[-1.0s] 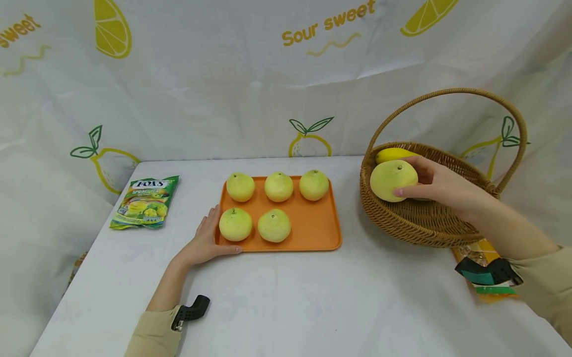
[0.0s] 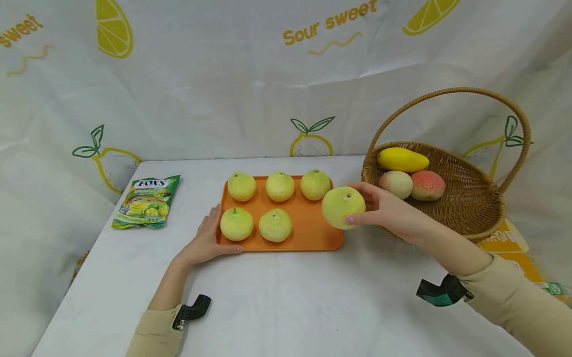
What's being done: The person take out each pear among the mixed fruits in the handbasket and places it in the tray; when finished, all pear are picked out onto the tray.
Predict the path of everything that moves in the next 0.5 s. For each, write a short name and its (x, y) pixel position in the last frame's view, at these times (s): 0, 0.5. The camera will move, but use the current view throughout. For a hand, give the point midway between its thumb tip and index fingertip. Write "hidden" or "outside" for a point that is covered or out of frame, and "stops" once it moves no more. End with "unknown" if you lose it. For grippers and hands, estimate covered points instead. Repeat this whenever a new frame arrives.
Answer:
yellow-green pear: (343, 207) (328, 221)
right hand: (350, 205) (337, 217)

